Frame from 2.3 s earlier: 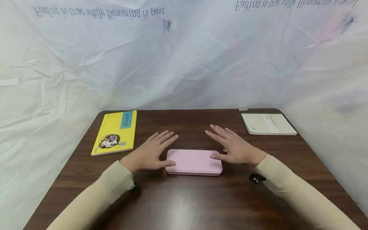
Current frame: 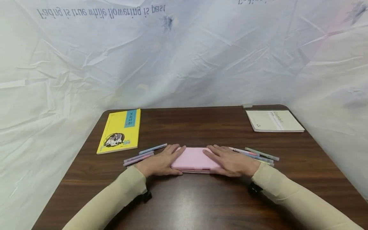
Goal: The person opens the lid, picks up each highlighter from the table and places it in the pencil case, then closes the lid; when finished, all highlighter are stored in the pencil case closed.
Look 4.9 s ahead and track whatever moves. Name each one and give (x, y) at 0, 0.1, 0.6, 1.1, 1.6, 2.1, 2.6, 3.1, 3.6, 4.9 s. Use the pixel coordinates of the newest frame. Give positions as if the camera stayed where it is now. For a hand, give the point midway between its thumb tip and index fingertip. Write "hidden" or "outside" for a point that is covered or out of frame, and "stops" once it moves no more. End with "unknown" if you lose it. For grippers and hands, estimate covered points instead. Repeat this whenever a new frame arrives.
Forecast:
pink pencil case: (195, 160) (197, 160) (198, 159) (199, 154) (200, 150) stops
left hand: (185, 161) (185, 161) (182, 159) (177, 153) (181, 156) (182, 158) stops
right hand: (209, 161) (209, 160) (210, 154) (212, 136) (214, 127) (215, 129) (216, 129) (221, 129) (233, 131) (275, 168)

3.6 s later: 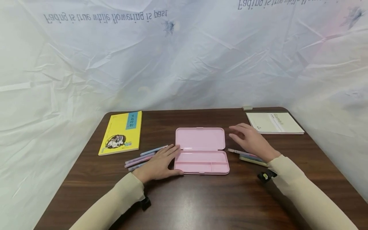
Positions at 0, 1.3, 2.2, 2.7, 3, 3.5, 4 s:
yellow highlighter: (254, 162) (254, 162) (253, 164) (251, 158) (249, 150) (232, 145) (210, 152)
right hand: (232, 133) (275, 170) (272, 172) (270, 165) (268, 157) (249, 150) (225, 155)

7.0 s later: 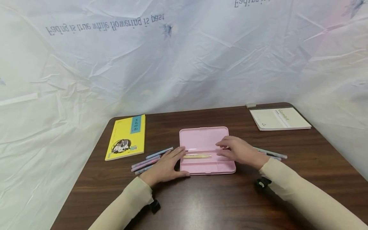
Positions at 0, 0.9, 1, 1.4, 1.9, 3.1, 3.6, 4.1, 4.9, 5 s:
blue highlighter: (265, 156) (265, 156) (265, 156) (265, 156) (262, 158) (260, 152) (246, 143) (225, 142) (204, 150) (204, 151)
right hand: (218, 151) (268, 154) (270, 155) (273, 159) (277, 164) (279, 158) (263, 149) (240, 147) (223, 152) (221, 153)

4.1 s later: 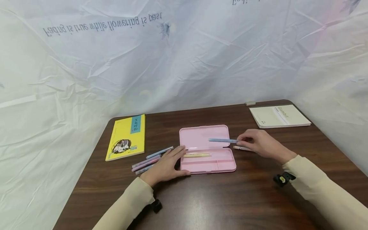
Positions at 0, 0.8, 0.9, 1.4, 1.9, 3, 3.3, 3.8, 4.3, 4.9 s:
blue highlighter: (225, 141) (204, 149) (203, 150) (199, 155) (198, 157) stops
right hand: (240, 144) (223, 151) (221, 152) (215, 156) (212, 157) (210, 158) (213, 154) (230, 144) (249, 146) (263, 152)

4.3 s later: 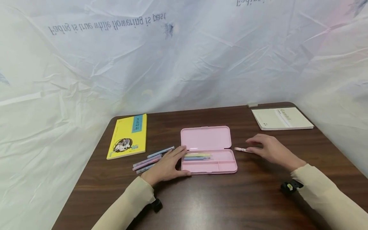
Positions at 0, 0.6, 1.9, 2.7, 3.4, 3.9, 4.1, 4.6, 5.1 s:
pink and white highlighter: (247, 151) (247, 151) (250, 150) (250, 146) (237, 138) (218, 137) (210, 140) (201, 147) (199, 154)
right hand: (250, 147) (265, 154) (266, 157) (267, 151) (254, 143) (233, 139) (226, 142) (217, 148) (214, 155)

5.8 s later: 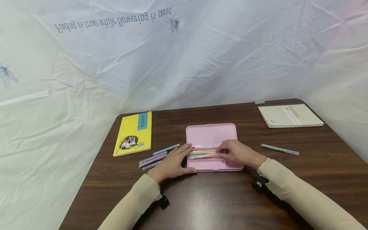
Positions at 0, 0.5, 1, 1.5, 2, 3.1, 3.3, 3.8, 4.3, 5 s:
right hand: (219, 157) (218, 157) (217, 157) (221, 151) (233, 141) (284, 143) (289, 146) (293, 150) stops

